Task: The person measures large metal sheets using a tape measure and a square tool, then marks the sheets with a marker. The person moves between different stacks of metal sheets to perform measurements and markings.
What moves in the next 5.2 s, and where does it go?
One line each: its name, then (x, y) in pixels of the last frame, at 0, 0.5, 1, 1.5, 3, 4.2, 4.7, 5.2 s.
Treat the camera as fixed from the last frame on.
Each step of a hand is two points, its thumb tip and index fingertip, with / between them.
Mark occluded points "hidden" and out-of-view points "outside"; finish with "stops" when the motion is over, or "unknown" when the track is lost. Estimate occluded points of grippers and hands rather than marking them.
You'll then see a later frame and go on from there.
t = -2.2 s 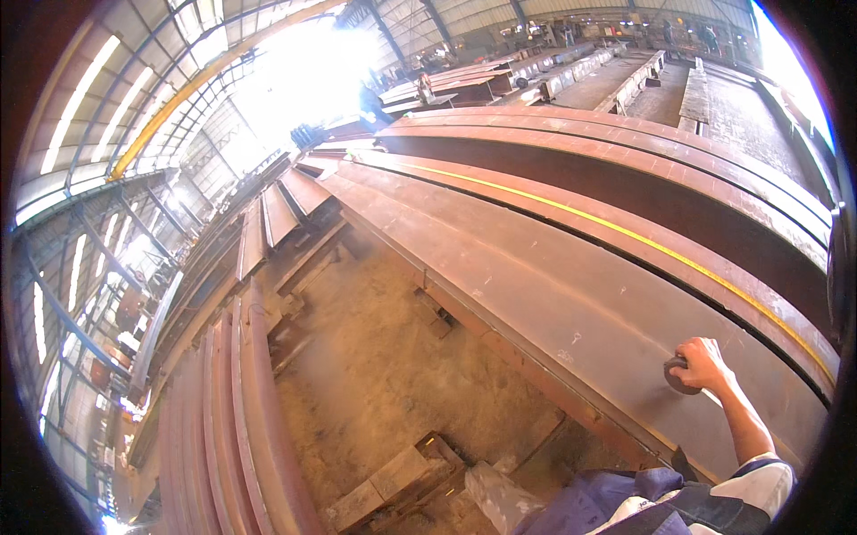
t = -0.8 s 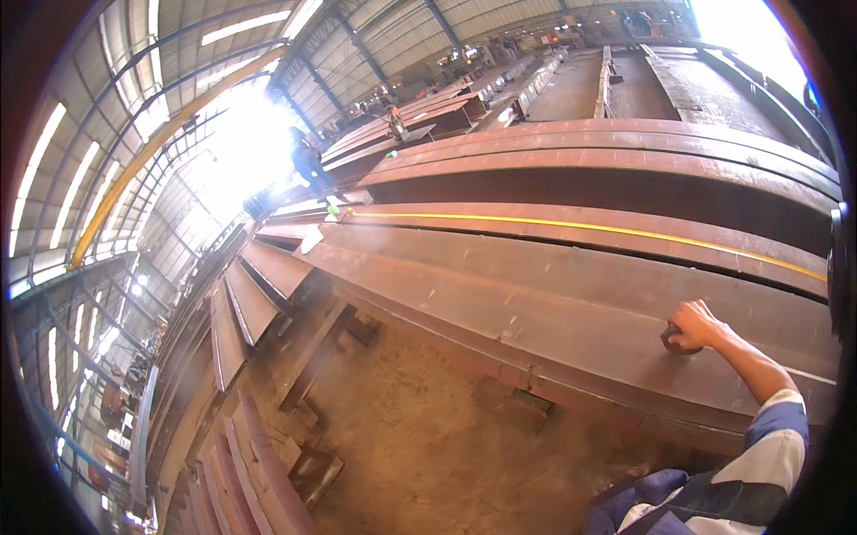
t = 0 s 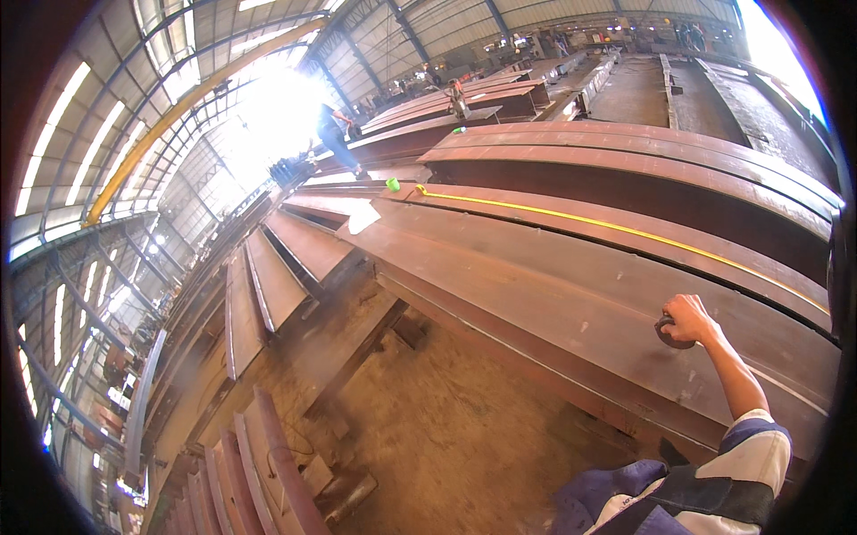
long white tape measure in a dark round case: (674, 332) (574, 309) (507, 274) (424, 254) (382, 242) (359, 232) hidden hidden
white paper sheet: (363, 218) (363, 218) (363, 218) (363, 218) (389, 225) (398, 211) stops
left hand: (486, 530)/(486, 534) (408, 458)/(412, 463) (366, 396)/(370, 399) (356, 324)/(360, 326) (378, 225)/(379, 229) (365, 240)/(371, 231) (356, 222)/(361, 218) (355, 225)/(361, 221)
right hand: (665, 332)/(669, 319) (568, 308)/(576, 298) (504, 274)/(509, 268) (419, 254)/(427, 250) (378, 245)/(384, 241) (357, 233)/(360, 229) (377, 228)/(386, 224) (392, 243)/(399, 241)

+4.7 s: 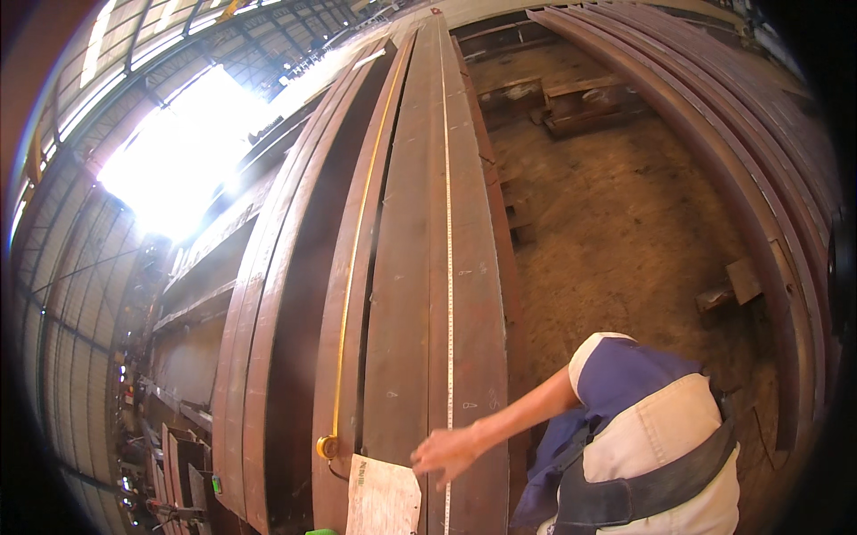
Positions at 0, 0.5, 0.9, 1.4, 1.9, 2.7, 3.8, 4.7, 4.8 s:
right hand: (446, 490)/(426, 475) (462, 435)/(453, 425) (477, 440)/(460, 429) (474, 446)/(452, 439) (468, 463)/(452, 460) (468, 465)/(453, 456) outside (636, 507)/(645, 496) (645, 509)/(653, 498)

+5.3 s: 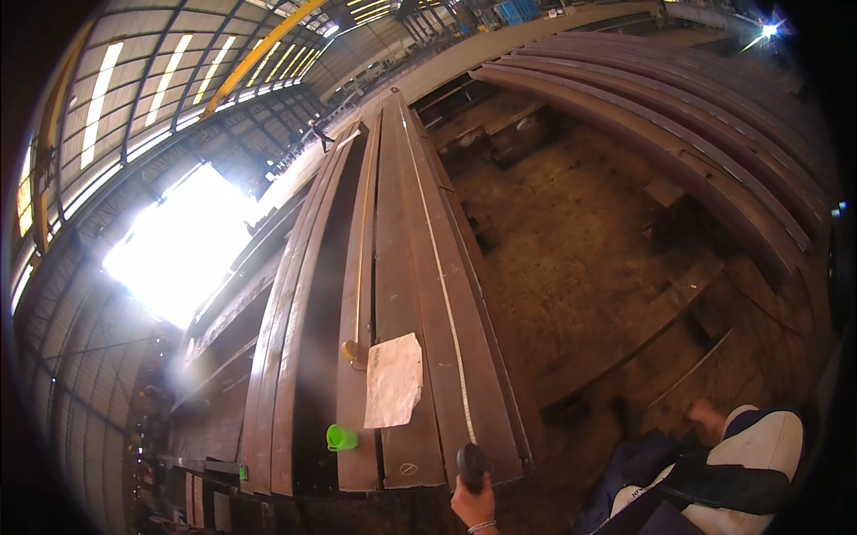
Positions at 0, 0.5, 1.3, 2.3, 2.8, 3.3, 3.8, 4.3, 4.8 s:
long white tape measure in a dark round case: (471, 467) (485, 459) (488, 479) (505, 499) (512, 495) (511, 495) (517, 512) (530, 531) outside
left hand: (487, 472)/(467, 473) (498, 468)/(477, 470) (501, 492)/(479, 488) (515, 508)/(493, 501) (520, 500)/(502, 494) (520, 498)/(501, 496) (529, 517)/(507, 509) outside/(520, 530) outside
right hand: (680, 417)/(684, 406) (661, 458)/(670, 450) (672, 481)/(681, 475) (669, 477)/(674, 476) (662, 472)/(671, 464) (664, 479)/(670, 475) (667, 481)/(671, 479) (626, 467)/(634, 460) (521, 501)/(527, 491)

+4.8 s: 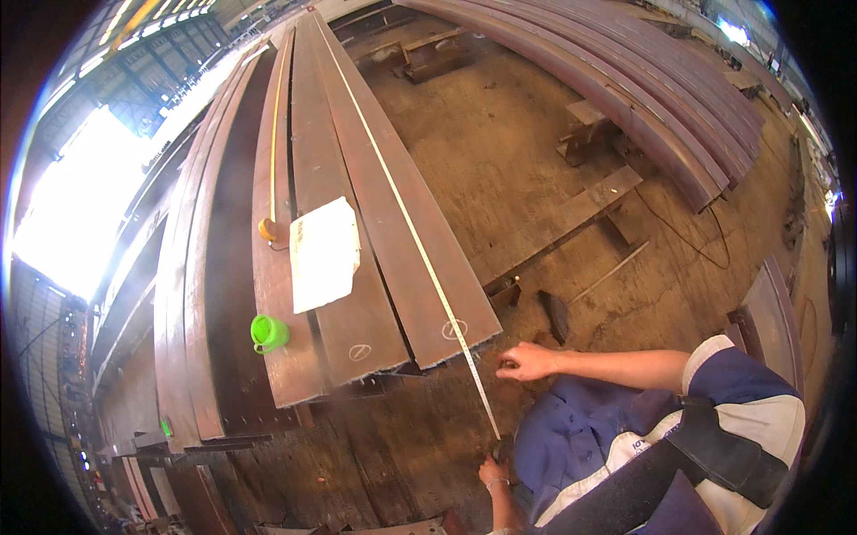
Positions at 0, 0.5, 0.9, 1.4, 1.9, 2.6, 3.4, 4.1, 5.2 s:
long white tape measure in a dark round case: (499, 452) (501, 461) (491, 448) (464, 390) hidden hidden hidden (450, 376) (451, 351)
left hand: (508, 458)/(490, 453) (510, 468)/(493, 469) (500, 452)/(484, 452) (478, 402)/(468, 404) (478, 367)/(470, 369) (492, 367)/(476, 368) (480, 418)/(479, 419) (464, 375)/(457, 372) (461, 326)/(453, 347)
right hand: (494, 375)/(494, 366) (470, 359)/(472, 363) (473, 358)/(479, 361) (486, 362)/(490, 361) (494, 370)/(494, 362) (486, 374)/(484, 362) (652, 383)/(656, 388) (641, 386)/(642, 392) (645, 314)/(644, 320)

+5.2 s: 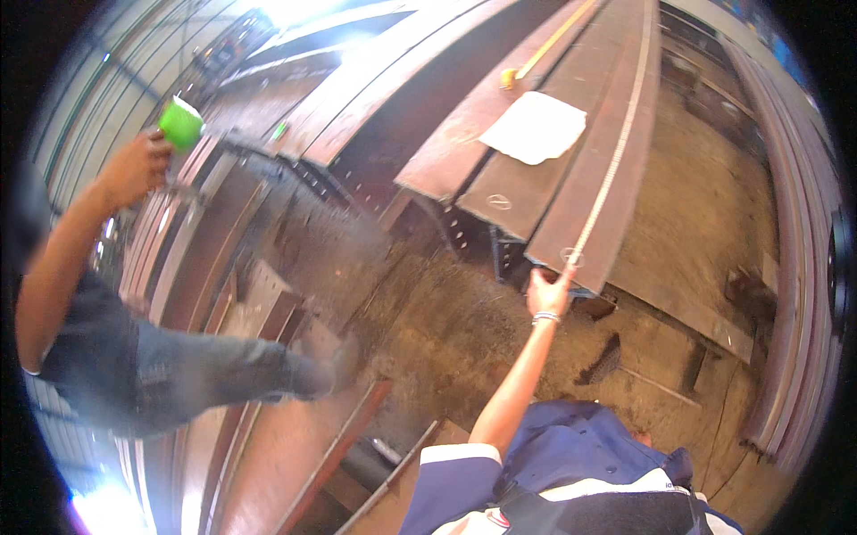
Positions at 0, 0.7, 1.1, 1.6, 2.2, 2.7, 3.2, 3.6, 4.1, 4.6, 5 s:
long white tape measure in a dark round case: (546, 277) (517, 311) hidden hidden hidden hidden hidden hidden hidden hidden hidden
small steel hammer: hidden hidden hidden hidden hidden hidden hidden hidden hidden (548, 402) (573, 394)
small marking stick: hidden hidden (475, 365) (552, 434) (586, 415) (606, 403) (588, 410) (583, 418) (585, 431) (586, 451) (586, 468)
left hand: (573, 267)/(550, 276) (527, 340)/(517, 343) (486, 356)/(488, 357) (550, 430)/(547, 424) (652, 422)/(649, 419) (604, 401)/(600, 397) (584, 409)/(581, 405) (581, 415)/(576, 414) (583, 429)/(578, 427) (590, 414)/(587, 413) (623, 412)/(622, 409)
right hand: (650, 435)/(645, 438) (511, 318)/(509, 323) (467, 361)/(475, 368) (483, 369)/(491, 369) (563, 383)/(561, 376) (546, 394)/(544, 388) (531, 394)/(524, 390) (524, 399)/(515, 399) (529, 399)/(522, 395) (551, 410)/(555, 401) (558, 403)/(565, 401)

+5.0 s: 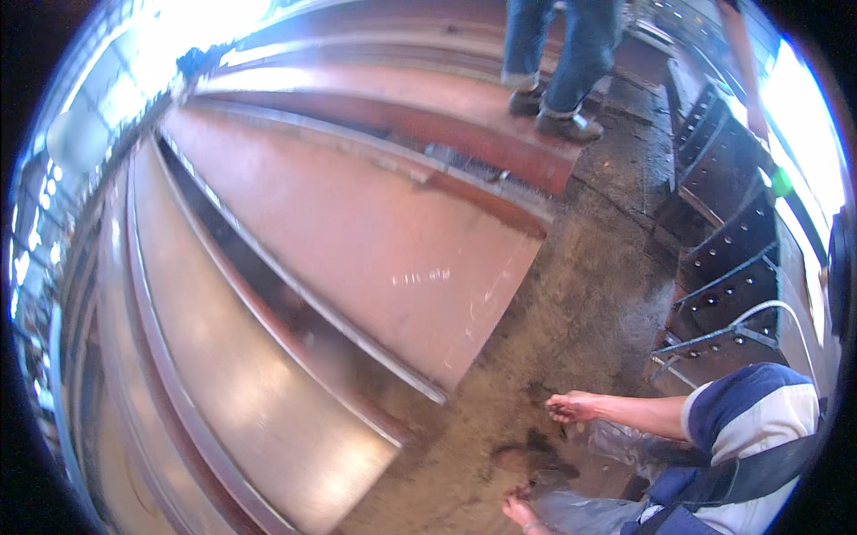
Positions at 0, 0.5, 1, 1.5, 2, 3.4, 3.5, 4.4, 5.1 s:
small steel hammer: (557, 416) (685, 220) hidden hidden (815, 387) (805, 383) (808, 382) (795, 355) (791, 327)
small marking stick: (464, 447) (438, 450) hidden hidden hidden hidden hidden hidden hidden
left hand: (510, 491)/(513, 488) (438, 441)/(455, 447) (732, 266)/(720, 267) (775, 339)/(762, 327) (759, 336)/(751, 317) (740, 316)/(727, 306) (742, 315)/(730, 304) (748, 322)/(734, 314) (751, 323)/(738, 314)
right hand: (546, 397)/(546, 407) (690, 240)/(661, 258) unknown

